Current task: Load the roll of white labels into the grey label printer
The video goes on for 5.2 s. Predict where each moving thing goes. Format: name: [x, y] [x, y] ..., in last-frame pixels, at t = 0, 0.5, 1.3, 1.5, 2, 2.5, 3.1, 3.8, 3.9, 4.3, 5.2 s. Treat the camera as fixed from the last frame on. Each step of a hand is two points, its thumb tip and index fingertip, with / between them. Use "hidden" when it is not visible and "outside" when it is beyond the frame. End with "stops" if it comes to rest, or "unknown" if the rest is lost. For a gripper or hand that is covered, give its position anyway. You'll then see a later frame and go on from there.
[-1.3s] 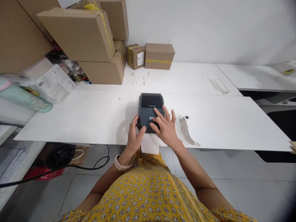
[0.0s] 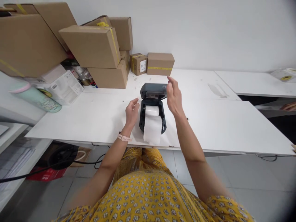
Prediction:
grey label printer: [153, 110] [153, 104] [154, 103] stops
large white label roll: [152, 111] [152, 111] [163, 107] [175, 109] stops
small white label roll: [187, 119] [187, 119] [187, 119] [187, 119] [187, 119] [202, 114] [150, 114] stops
left hand: [138, 104]/[139, 99] [143, 114]/[141, 108] [142, 114]/[142, 110] [142, 114]/[143, 110] [142, 114]/[143, 110] [142, 114]/[143, 111] [142, 114]/[143, 111] [142, 114]/[143, 109] [142, 114]/[143, 109] [144, 114]/[143, 109] [147, 112]/[144, 107]
right hand: [169, 84]/[166, 77] [169, 69]/[168, 61] [167, 115]/[155, 97] [177, 114]/[169, 99] [191, 111]/[187, 103] [206, 117]/[197, 112] [150, 115]/[147, 111] [150, 124]/[146, 118] [150, 124]/[146, 118] [150, 125]/[146, 120] [152, 128]/[148, 124]

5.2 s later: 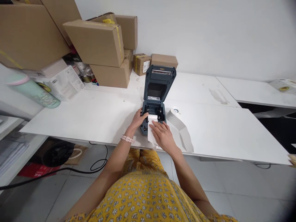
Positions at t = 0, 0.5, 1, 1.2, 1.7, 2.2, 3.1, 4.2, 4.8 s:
grey label printer: [155, 104] [155, 103] [155, 103] [156, 104] [153, 116] [154, 115] [154, 116] [156, 114] [155, 106]
left hand: [148, 113]/[146, 108] [149, 115]/[145, 108] [152, 122]/[144, 109] [153, 126]/[141, 112] [154, 137]/[138, 122] unknown
right hand: [153, 131]/[149, 126] [153, 132]/[149, 126] [162, 122]/[158, 116] [183, 77]/[178, 71] [168, 113]/[161, 108] [161, 123]/[167, 116] [163, 124]/[168, 116] [168, 126]/[168, 115] [172, 82]/[182, 69]

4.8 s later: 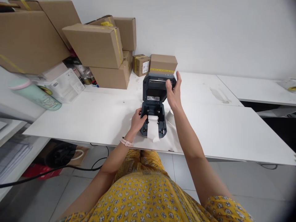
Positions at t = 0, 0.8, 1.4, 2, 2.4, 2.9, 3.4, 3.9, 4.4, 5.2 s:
large white label roll: [171, 115] [171, 115] [171, 115] [171, 115] [175, 113] [174, 101] [151, 114] stops
small white label roll: [153, 118] [152, 117] [217, 131] [188, 121] stops
left hand: [145, 116]/[143, 108] [143, 115]/[141, 104] [143, 115]/[142, 105] [143, 115]/[143, 105] [142, 115]/[143, 105] [142, 115]/[142, 105] [142, 115]/[140, 106] [142, 114]/[140, 105] [143, 114]/[142, 106] [148, 122]/[142, 115]
right hand: [169, 83]/[180, 69] [150, 118]/[146, 116] [209, 133]/[208, 126] [191, 123]/[192, 113] [177, 118]/[173, 109] [167, 109]/[166, 101] [149, 119]/[149, 110] [149, 133]/[147, 125] [149, 135]/[147, 127] [150, 137]/[148, 129]

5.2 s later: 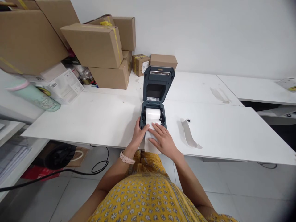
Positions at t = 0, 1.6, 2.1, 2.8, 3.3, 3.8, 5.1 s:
grey label printer: [154, 104] [154, 117] [155, 117] [154, 117] [154, 117] [155, 117] [155, 107]
left hand: [148, 123]/[142, 116] [146, 124]/[142, 118] [144, 129]/[140, 122] [154, 146]/[152, 149] [143, 131]/[140, 120] [145, 131]/[140, 120] [145, 115]/[140, 108]
right hand: [151, 139]/[148, 130] [161, 129]/[168, 118] [163, 128]/[169, 118] [163, 128]/[168, 118] [153, 127]/[153, 124] [162, 132]/[163, 121] [171, 72]/[172, 65]

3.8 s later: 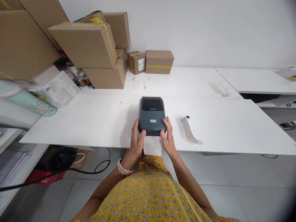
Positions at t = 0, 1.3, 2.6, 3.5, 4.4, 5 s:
grey label printer: [152, 116] [152, 106] [152, 102] stops
large white label roll: [151, 113] [151, 113] [163, 108] [172, 115] stops
small white label roll: [187, 118] [187, 118] [187, 118] [187, 117] [165, 117] [150, 116]
left hand: [144, 130]/[138, 120] [142, 115]/[137, 107] [141, 117]/[138, 105] [141, 117]/[138, 105] [141, 117]/[140, 106] [143, 116]/[140, 107]
right hand: [160, 130]/[161, 119] [165, 69]/[166, 61] [165, 117]/[156, 95] [186, 121]/[183, 116] unknown

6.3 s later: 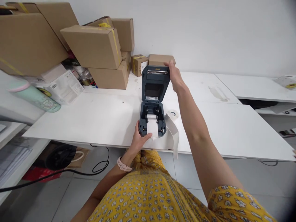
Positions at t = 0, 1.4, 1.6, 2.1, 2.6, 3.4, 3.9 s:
grey label printer: [153, 104] [153, 116] [153, 116] [153, 116] [153, 116] [153, 105] [153, 103]
left hand: [152, 133]/[139, 121] [144, 133]/[140, 129] [153, 138]/[156, 145] [159, 137]/[157, 145] [138, 125]/[138, 120] [146, 115]/[142, 105] [144, 115]/[141, 104]

